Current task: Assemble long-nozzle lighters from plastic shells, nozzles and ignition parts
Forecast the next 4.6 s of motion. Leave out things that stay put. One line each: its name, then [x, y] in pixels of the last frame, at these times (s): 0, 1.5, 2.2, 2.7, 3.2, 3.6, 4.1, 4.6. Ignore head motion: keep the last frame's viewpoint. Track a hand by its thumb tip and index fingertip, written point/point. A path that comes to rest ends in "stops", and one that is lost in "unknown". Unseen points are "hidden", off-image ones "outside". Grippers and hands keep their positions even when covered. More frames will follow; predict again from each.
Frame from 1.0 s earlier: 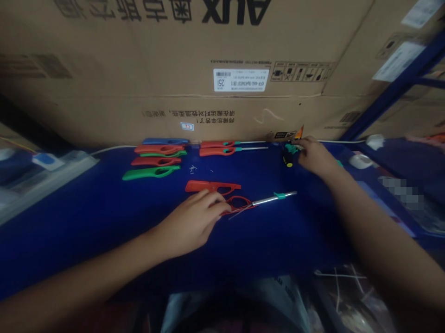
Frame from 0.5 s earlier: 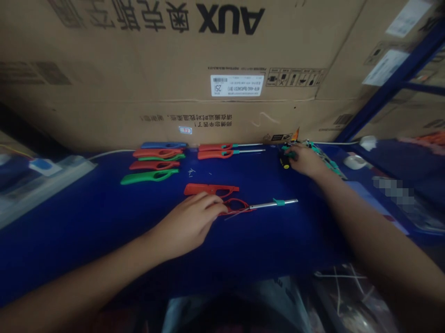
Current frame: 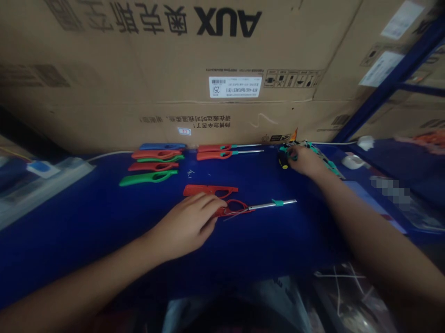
red lighter body with metal nozzle: [235, 208] [234, 209] [229, 214] [228, 215] [228, 215] [228, 215] [229, 216] [234, 211]
teal plastic trigger: hidden [244, 185] [232, 207] [230, 210] [230, 212] [230, 212] [230, 212] [236, 213]
left hand: [213, 216]/[226, 209] [221, 218]/[226, 207] stops
right hand: [289, 159]/[286, 152] [248, 192]/[252, 186] [242, 210]/[241, 212] [242, 213]/[241, 217] [240, 215]/[241, 218] [242, 215]/[243, 219] [247, 216]/[240, 219] [248, 192]/[250, 196]

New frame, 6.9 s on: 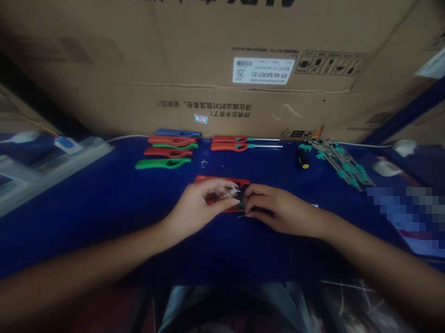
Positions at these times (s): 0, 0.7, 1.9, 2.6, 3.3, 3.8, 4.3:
small igniter with white wire: [231, 192] [234, 193] [240, 201] [240, 202] [241, 202] [242, 199] [240, 197]
left hand: [237, 201]/[236, 189] [234, 192]/[235, 193] [238, 200]/[239, 204] [238, 202]/[237, 206] [240, 203]/[238, 206] [240, 201]/[239, 203] [239, 200]/[234, 209]
right hand: [250, 214]/[246, 217] [244, 205]/[245, 207] [244, 202]/[245, 205] [243, 203]/[244, 207] [244, 204]/[245, 207] [243, 201]/[246, 205] [245, 195]/[250, 199]

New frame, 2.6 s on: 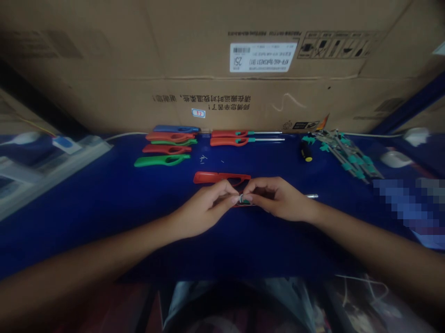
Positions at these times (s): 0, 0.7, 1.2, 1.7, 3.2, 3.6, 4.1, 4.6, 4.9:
small igniter with white wire: [241, 198] [242, 198] [242, 195] [240, 193] [227, 200] [227, 201] [230, 200] stops
left hand: [238, 198]/[237, 202] [240, 198]/[239, 202] [240, 197]/[239, 199] [239, 196]/[234, 205] [224, 205]/[226, 203] [222, 203]/[217, 205] [230, 205]/[231, 201] [233, 205]/[240, 203] [232, 205]/[239, 204]
right hand: [243, 199]/[245, 202] [244, 200]/[245, 203] [243, 197]/[246, 200] [244, 190]/[250, 195] [249, 219]/[229, 201] [248, 219]/[229, 203] [250, 203]/[247, 201] [250, 204]/[249, 204] [251, 202]/[250, 201]

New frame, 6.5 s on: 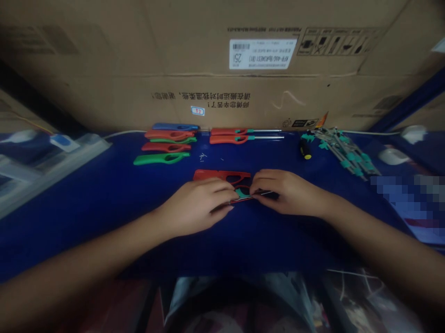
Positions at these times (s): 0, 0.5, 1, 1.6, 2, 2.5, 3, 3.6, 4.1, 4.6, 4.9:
red lighter body with metal nozzle: [240, 197] [241, 197] [240, 197] [240, 196] [240, 196] [240, 196] [240, 197] [239, 198] [239, 197] [240, 190] [241, 187]
red plastic shell cover: [221, 176] [221, 176] [221, 176] [227, 176] [229, 174] [234, 174] [232, 189] [230, 195] [230, 195] [233, 188] [234, 185]
left hand: [231, 204]/[238, 200] [229, 203]/[243, 201] [229, 202]/[242, 201] [227, 190]/[231, 187] [223, 181]/[226, 178] [223, 184]/[229, 167] [216, 197]/[221, 189] [214, 205]/[217, 195] [215, 203]/[216, 198] [224, 195]/[218, 191] [226, 192]/[219, 188]
right hand: [257, 196]/[252, 198] [254, 196]/[250, 198] [253, 197]/[250, 200] [267, 182]/[240, 179] [261, 178]/[256, 177] [256, 170]/[257, 170] [248, 196]/[239, 180] [245, 202]/[236, 188] [244, 203]/[236, 187] [251, 192]/[248, 187] [253, 190]/[251, 184]

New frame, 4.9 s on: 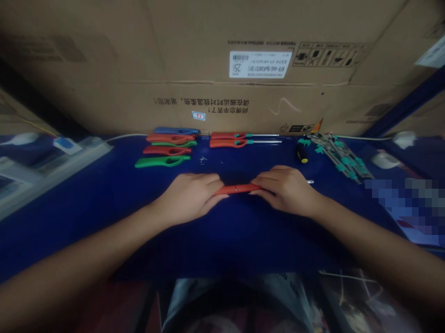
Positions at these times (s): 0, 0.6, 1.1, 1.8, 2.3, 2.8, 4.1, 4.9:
red lighter body with metal nozzle: [241, 190] [242, 184] [241, 191] [243, 191] [241, 189] [236, 178] [242, 185] [247, 186]
red plastic shell cover: [234, 188] [236, 183] [234, 190] [234, 191] [231, 188] [226, 179] [234, 185] [236, 185]
left hand: [226, 194]/[219, 190] [223, 188]/[217, 186] [228, 197]/[225, 188] [224, 196]/[223, 194] [225, 196]/[222, 191] [220, 186]/[217, 182] [228, 191]/[233, 180] [222, 192]/[224, 183]
right hand: [252, 192]/[250, 187] [256, 186]/[258, 182] [252, 196]/[244, 187] [253, 196]/[254, 191] [251, 194]/[254, 187] [261, 181]/[259, 177] [264, 180]/[264, 179] [299, 158]/[304, 149]

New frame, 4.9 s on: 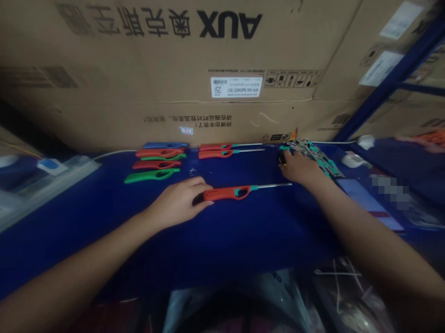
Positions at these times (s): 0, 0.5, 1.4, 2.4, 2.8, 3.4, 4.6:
red lighter body with metal nozzle: [235, 193] [237, 194] [237, 196] [241, 196] [250, 202] stops
red plastic shell cover: [225, 193] [227, 195] [228, 197] [232, 198] [242, 203] stops
teal plastic trigger: [237, 192] [239, 193] [241, 195] [245, 195] [255, 200] stops
black and yellow screwdriver: [282, 158] [280, 158] [243, 170] [245, 163] [254, 161] [249, 169] [244, 169]
small silver screw: hidden hidden hidden [210, 172] [225, 193] [229, 199] [226, 209]
left hand: [212, 201]/[214, 192] [214, 203]/[216, 193] [215, 206]/[217, 196] [220, 208]/[221, 197] [228, 217]/[233, 202] [229, 211]/[232, 202] [230, 213]/[229, 216]
right hand: [280, 164]/[285, 156] [277, 161]/[282, 155] [247, 176]/[243, 167] [254, 163]/[251, 158] [280, 137]/[266, 149] [266, 145]/[258, 158] [266, 151]/[257, 158]

